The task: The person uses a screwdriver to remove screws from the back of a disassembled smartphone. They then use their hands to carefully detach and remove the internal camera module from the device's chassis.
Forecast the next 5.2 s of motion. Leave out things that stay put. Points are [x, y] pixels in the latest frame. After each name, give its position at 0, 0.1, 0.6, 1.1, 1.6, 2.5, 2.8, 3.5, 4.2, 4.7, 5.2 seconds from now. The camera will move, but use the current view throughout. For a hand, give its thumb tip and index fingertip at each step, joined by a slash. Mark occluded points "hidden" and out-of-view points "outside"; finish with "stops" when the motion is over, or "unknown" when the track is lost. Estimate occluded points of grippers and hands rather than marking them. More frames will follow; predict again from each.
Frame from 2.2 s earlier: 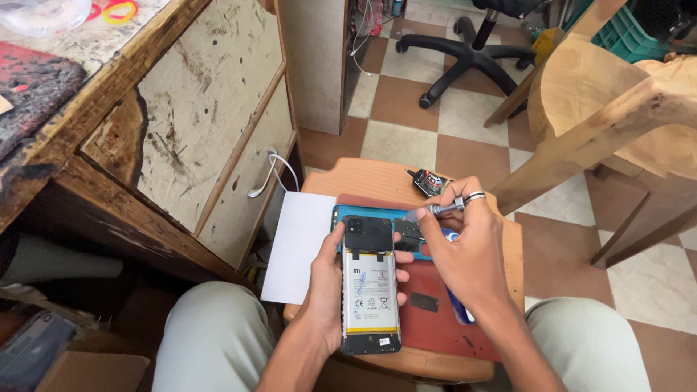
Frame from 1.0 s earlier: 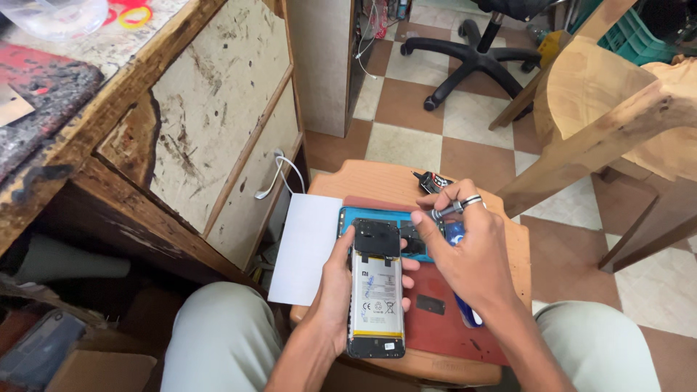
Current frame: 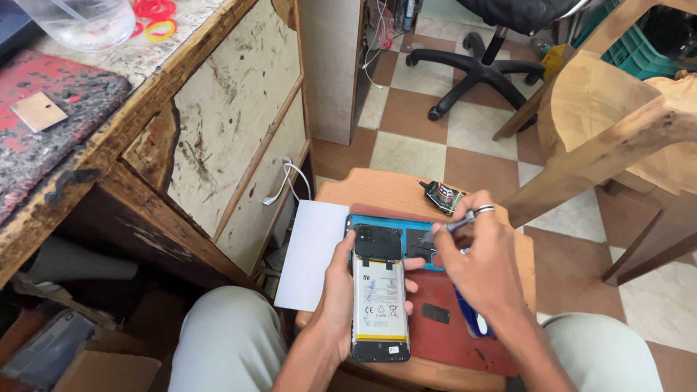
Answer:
gray precision screwdriver: [451, 226] [442, 231] [438, 226] [445, 227] [438, 226] [440, 225] [453, 226] [447, 220] [436, 228] [427, 227] [434, 226]
black camera and motherboard cover: [378, 243] [379, 242] [382, 245] [387, 247] [383, 244] [380, 245] [376, 241] [381, 243] [392, 250] stops
left hand: [351, 231]/[417, 257] [353, 230]/[420, 256] [354, 232]/[412, 251] [359, 231]/[417, 254] [355, 231]/[412, 252] [353, 232]/[410, 250] [346, 231]/[416, 251] [352, 232]/[409, 247] [367, 232]/[428, 268] [360, 236]/[416, 258] [359, 237]/[412, 258]
right hand: [438, 225]/[458, 220] [430, 228]/[449, 221] [428, 222]/[449, 217] [428, 225]/[454, 225] [436, 242]/[443, 221] [425, 226]/[451, 214] [437, 224]/[462, 218] [435, 214]/[460, 209] [416, 225]/[442, 224] [426, 247]/[435, 221] [422, 228]/[443, 220]

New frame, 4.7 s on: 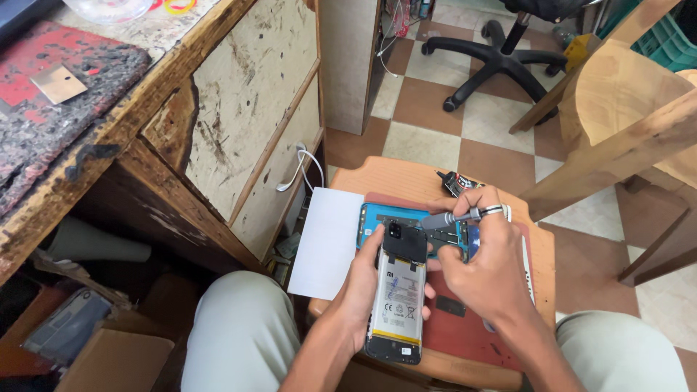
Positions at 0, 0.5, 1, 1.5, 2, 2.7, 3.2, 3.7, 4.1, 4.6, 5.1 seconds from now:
gray precision screwdriver: [448, 219] [453, 218] [451, 226] [442, 215] [442, 218] [443, 219] [446, 218] [453, 217] [481, 212] [464, 226] [463, 224]
black camera and motherboard cover: [405, 242] [403, 244] [391, 232] [405, 239] [408, 242] [412, 245] [414, 247] [413, 248] [407, 243] stops
left hand: [375, 226]/[431, 250] [374, 228]/[428, 251] [361, 219]/[420, 235] [377, 222]/[432, 237] [379, 225]/[430, 232] [382, 231]/[433, 270] [385, 232]/[440, 269] [384, 231]/[443, 269] [380, 227]/[443, 258] [376, 227]/[435, 256] [374, 227]/[433, 249]
right hand: [445, 240]/[456, 213] [441, 220]/[464, 212] [444, 224]/[462, 218] [435, 217]/[459, 213] [433, 220]/[456, 216] [437, 233]/[458, 216] [449, 236]/[461, 211] [433, 224]/[469, 212] [463, 207]/[498, 202] [453, 227]/[475, 217] [451, 224]/[473, 214]

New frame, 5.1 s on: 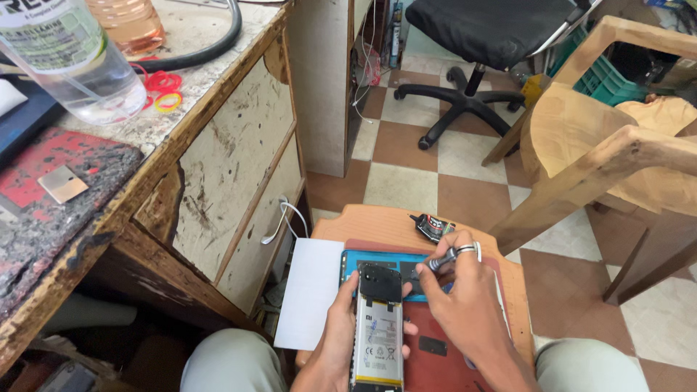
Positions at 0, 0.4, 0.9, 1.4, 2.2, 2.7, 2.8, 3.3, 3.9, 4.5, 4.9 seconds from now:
opened smartphone with exposed battery: [379, 338] [381, 338] [379, 339] [379, 339] [378, 339] [377, 339] [382, 339] [379, 337] [377, 331] [374, 324] [375, 323]
gray precision screwdriver: [431, 265] [408, 268] [405, 273] [404, 272] [404, 268] [404, 271] [405, 272] [416, 263] [428, 264] [466, 279] [446, 297]
black camera and motherboard cover: [381, 283] [382, 285] [380, 285] [381, 285] [382, 285] [381, 286] [386, 287] [382, 285] [377, 280] [369, 274] [374, 272]
left hand: [354, 272]/[411, 288] [357, 273]/[407, 297] [355, 272]/[405, 290] [357, 274]/[408, 303] [357, 276]/[406, 305] [357, 276]/[406, 306] [359, 276]/[407, 307] [356, 273]/[418, 296] [349, 271]/[408, 283] [341, 274]/[399, 283] [346, 272]/[395, 276]
right hand: [421, 264]/[439, 254] [396, 273]/[422, 265] [393, 278]/[417, 273] [396, 277]/[417, 277] [400, 275]/[416, 260] [395, 280]/[416, 267] [409, 287]/[417, 267] [411, 261]/[432, 252] [423, 258]/[438, 253] [462, 281]/[469, 272] [433, 280]/[442, 261]

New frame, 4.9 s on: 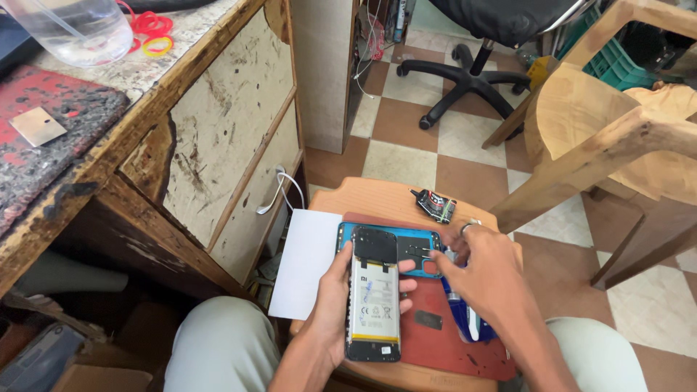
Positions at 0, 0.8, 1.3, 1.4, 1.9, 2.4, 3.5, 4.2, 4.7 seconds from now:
opened smartphone with exposed battery: [374, 295] [379, 308] [375, 309] [375, 309] [382, 309] [382, 317] [390, 319] [384, 317] [384, 317]
gray precision screwdriver: [448, 272] [447, 263] [447, 256] stops
black camera and motherboard cover: [375, 245] [390, 256] [384, 256] [383, 255] [397, 258] [395, 266] [401, 273] hidden hidden
left hand: [345, 244]/[395, 250] [364, 248]/[408, 281] [362, 248]/[401, 286] [361, 249]/[401, 288] [369, 252]/[412, 291] [377, 258]/[413, 302] [375, 256]/[411, 299] [370, 260]/[412, 294] [375, 260]/[408, 292]
right hand: [434, 255]/[444, 237] [393, 278]/[400, 234] [389, 275]/[398, 237] [389, 276]/[399, 237] [394, 279]/[401, 235] [409, 268]/[408, 243] [394, 288]/[391, 246] [390, 286]/[387, 247] [388, 286]/[384, 241]

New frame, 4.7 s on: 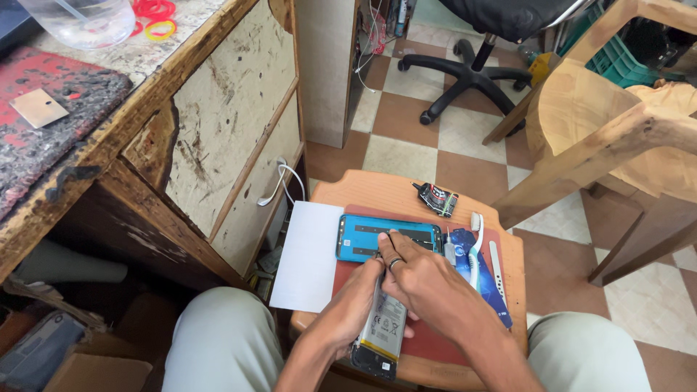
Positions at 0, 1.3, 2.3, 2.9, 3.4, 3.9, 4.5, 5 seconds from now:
opened smartphone with exposed battery: [383, 311] [383, 290] [377, 287] [380, 293] [381, 295] [384, 297] [382, 295] [375, 284]
gray precision screwdriver: [450, 254] [450, 254] [462, 192] [421, 229] [424, 233] [421, 233] [418, 233] [444, 223]
black camera and motherboard cover: hidden [391, 237] [379, 237] [387, 242] [390, 245] [392, 247] [391, 245] [373, 234]
left hand: [375, 254]/[408, 287] [357, 242]/[422, 263] [351, 242]/[406, 258] [356, 243]/[419, 268] [363, 242]/[418, 270] [365, 245]/[417, 273] [363, 242]/[419, 272] [346, 233]/[409, 259]
right hand: [388, 281]/[384, 235] [455, 234]/[456, 225] [479, 211]/[476, 200] [439, 223]/[436, 224] [432, 225]/[436, 228] [419, 244]/[424, 230] [428, 248]/[433, 227] [436, 221]/[456, 216]

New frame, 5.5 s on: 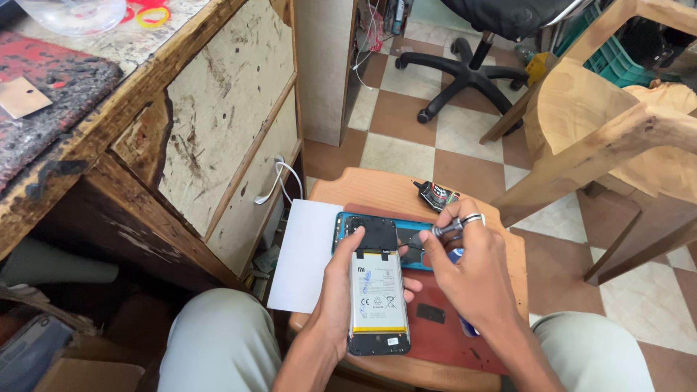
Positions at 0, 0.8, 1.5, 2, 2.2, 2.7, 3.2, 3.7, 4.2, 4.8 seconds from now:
opened smartphone with exposed battery: [377, 286] [378, 289] [385, 303] [382, 301] [382, 299] [378, 291] [374, 285] [365, 273] stops
gray precision screwdriver: [435, 232] [449, 270] [447, 274] [445, 278] [445, 278] [445, 278] [446, 276] [446, 274] [450, 271] [489, 214]
black camera and motherboard cover: [374, 234] [377, 238] [401, 251] [432, 224] [442, 235] [437, 239] [433, 243] [427, 248] stops
left hand: [357, 227]/[409, 250] [349, 229]/[407, 245] [366, 233]/[419, 278] [364, 233]/[425, 262] [360, 231]/[420, 258] [355, 229]/[412, 254] [351, 231]/[401, 245] [366, 271]/[399, 244] [359, 278]/[387, 237] [368, 261]/[399, 246]
right hand: [424, 232]/[441, 227] [447, 251]/[464, 249] [402, 272]/[411, 230] [447, 220]/[446, 221] [460, 226]/[458, 231] [425, 250]/[423, 242] [425, 255]/[427, 252] [460, 291]/[441, 276] [449, 284]/[444, 267] [518, 197]/[506, 199]

